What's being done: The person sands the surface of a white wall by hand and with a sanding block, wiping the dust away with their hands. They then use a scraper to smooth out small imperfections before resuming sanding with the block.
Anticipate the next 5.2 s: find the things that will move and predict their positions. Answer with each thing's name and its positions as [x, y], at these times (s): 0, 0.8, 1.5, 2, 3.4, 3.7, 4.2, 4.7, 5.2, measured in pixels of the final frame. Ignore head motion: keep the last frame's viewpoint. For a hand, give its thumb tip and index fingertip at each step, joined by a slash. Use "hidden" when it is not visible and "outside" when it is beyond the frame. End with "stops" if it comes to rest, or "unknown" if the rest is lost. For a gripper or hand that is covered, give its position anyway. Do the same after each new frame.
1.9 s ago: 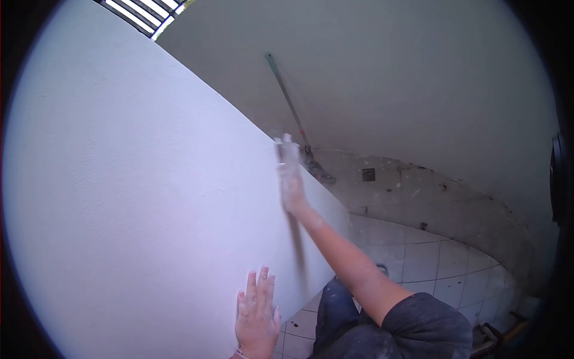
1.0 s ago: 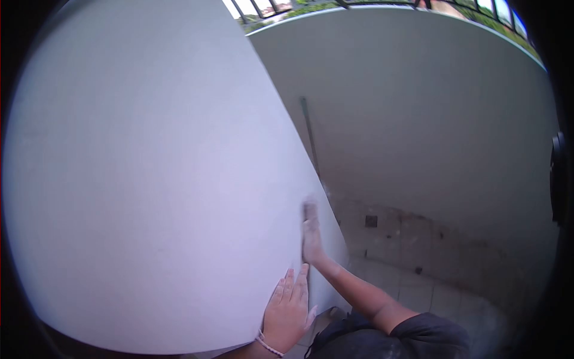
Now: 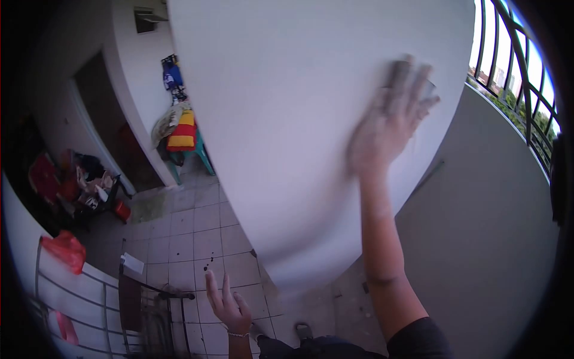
folded sandpaper: [408, 90] [292, 185] [274, 254] [307, 252] [273, 241] [269, 255] [266, 299] [252, 296] [251, 294]
left hand: [235, 295]/[226, 276] [223, 311]/[215, 297] [227, 347]/[222, 340] outside [209, 311]/[208, 309] [222, 299]/[220, 296] [253, 284]/[257, 273] [254, 278]/[256, 286] [246, 272]/[259, 284]
right hand: [385, 89]/[401, 58] [267, 188]/[268, 157] [281, 251]/[260, 253] [310, 243]/[290, 254] [283, 224]/[256, 231] [283, 257]/[261, 250] [258, 312]/[260, 297] [219, 317]/[256, 296] [224, 324]/[264, 305]

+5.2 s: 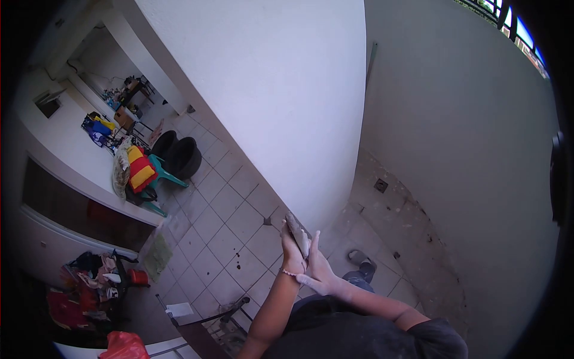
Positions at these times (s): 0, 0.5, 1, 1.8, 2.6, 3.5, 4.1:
folded sandpaper: [298, 234] [304, 226] [283, 162] [262, 138] [282, 174] [280, 192] [273, 136]
left hand: [277, 222]/[296, 224] [285, 214]/[291, 218] [265, 227]/[273, 228] [228, 258]/[244, 258] [236, 279]/[247, 280] [247, 272]/[261, 272] [252, 277]/[267, 274]
right hand: [298, 276]/[316, 232] [301, 267]/[296, 227] [265, 185]/[286, 144] [239, 155]/[257, 111] [271, 183]/[287, 161] [272, 196]/[270, 180] [267, 145]/[258, 117]

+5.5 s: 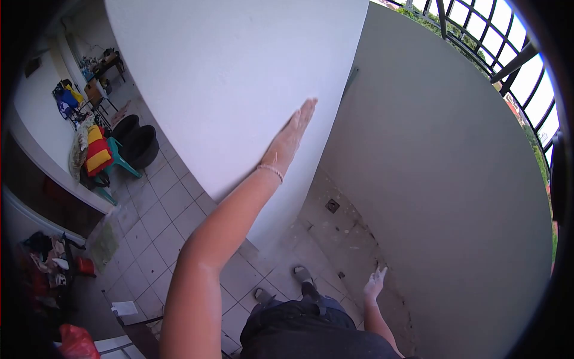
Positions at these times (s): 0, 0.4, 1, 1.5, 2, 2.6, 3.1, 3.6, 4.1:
folded sandpaper: [378, 276] [382, 277] [350, 209] [288, 205] [290, 197] [284, 206] [280, 203] [290, 189] [280, 207]
left hand: [297, 131]/[315, 108] [260, 201]/[278, 194] [254, 207]/[263, 190] [256, 218]/[248, 207] [255, 230]/[246, 222] [255, 231]/[245, 223] [253, 232]/[243, 223] [251, 232]/[243, 223] [247, 231]/[239, 224]
right hand: [374, 275]/[379, 266] [376, 275]/[381, 267] [348, 209]/[351, 196] [280, 213]/[290, 199] [279, 201]/[285, 186] [273, 209]/[280, 196] [270, 210]/[271, 200] [276, 198]/[276, 183] [278, 204]/[272, 205]

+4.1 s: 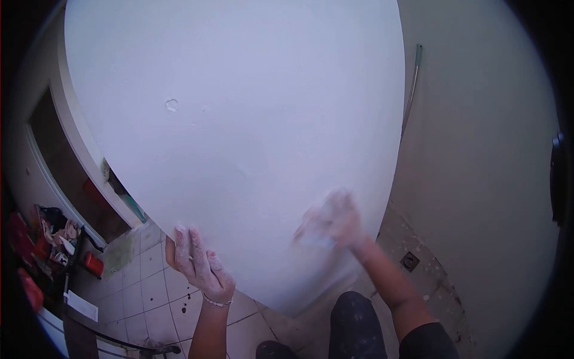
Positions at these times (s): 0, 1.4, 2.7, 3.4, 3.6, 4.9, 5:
folded sandpaper: [321, 229] [318, 146] [246, 162] [200, 210] [168, 180] [327, 300] [322, 295]
left hand: [206, 255]/[187, 227] [197, 258]/[190, 265] [186, 264]/[177, 262] [197, 303]/[195, 300] [196, 305]/[192, 298] [276, 270]/[223, 271] [276, 271]/[224, 272]
right hand: [318, 225]/[301, 218] [291, 159]/[303, 111] [227, 186]/[209, 129] [169, 220]/[163, 166] [132, 197]/[118, 138] [319, 307]/[328, 284] [314, 302]/[324, 279]

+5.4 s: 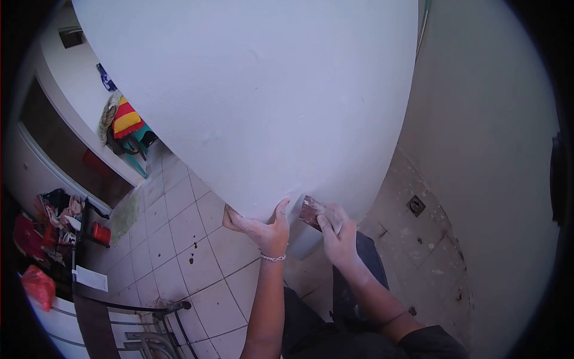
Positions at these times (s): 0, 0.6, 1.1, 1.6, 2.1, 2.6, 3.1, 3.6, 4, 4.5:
folded sandpaper: [316, 214] [307, 208] [308, 207] [308, 208] [325, 228] [325, 230] [336, 239] [347, 250] [347, 244] [346, 240]
left hand: [285, 199]/[229, 199] [285, 199]/[228, 201] [286, 200]/[228, 202] [285, 201]/[229, 204] [287, 198]/[232, 205] [288, 196]/[231, 205] [288, 190]/[228, 203] [289, 193]/[231, 207] [291, 191]/[239, 204] [291, 194]/[236, 209]
right hand: [321, 217]/[318, 206] [313, 201]/[312, 194] [314, 202]/[313, 194] [315, 203]/[313, 195] [329, 224]/[328, 218] [328, 226]/[327, 219] [341, 235]/[341, 227] [352, 246]/[353, 239] [353, 241]/[356, 235] [351, 238]/[353, 233]

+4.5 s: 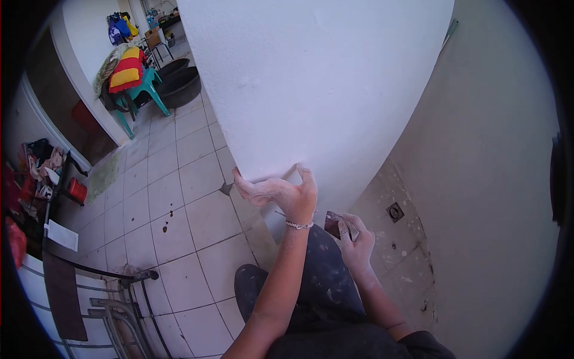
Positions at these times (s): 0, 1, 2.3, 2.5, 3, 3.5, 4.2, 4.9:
folded sandpaper: [337, 225] [331, 223] [344, 223] [343, 224] [333, 216] [275, 188] [286, 174] [279, 179]
left hand: [296, 168]/[238, 172] [295, 169]/[239, 171] [293, 170]/[235, 171] [294, 172]/[237, 172] [279, 176]/[234, 169] [202, 225]/[200, 214] [224, 249]/[219, 227] [202, 241]/[191, 217]
right hand: [343, 223]/[344, 219] [336, 220]/[339, 215] [346, 225]/[345, 215] [344, 227]/[344, 214] [314, 219]/[326, 197] [256, 194]/[250, 174] [257, 190]/[255, 165] [249, 186]/[229, 175]

